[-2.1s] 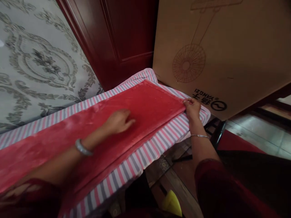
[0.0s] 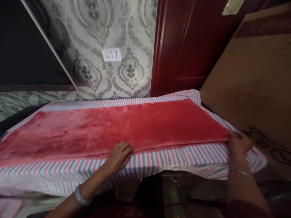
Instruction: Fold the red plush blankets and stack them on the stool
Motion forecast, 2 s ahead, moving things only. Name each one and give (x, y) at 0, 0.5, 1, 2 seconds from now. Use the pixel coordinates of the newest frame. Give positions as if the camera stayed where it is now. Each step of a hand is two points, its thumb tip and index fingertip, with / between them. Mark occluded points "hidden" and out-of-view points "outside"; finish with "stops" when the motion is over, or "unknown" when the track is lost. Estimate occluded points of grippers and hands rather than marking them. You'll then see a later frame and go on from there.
red plush blanket: (116, 128) (125, 132) (150, 127) (165, 124)
left hand: (131, 152)/(133, 152) (138, 105)/(138, 106) (174, 97)/(170, 100) (195, 94)/(192, 94)
right hand: (229, 132)/(233, 134) (228, 130)/(230, 132) (228, 127)/(228, 128) (231, 128)/(232, 125)

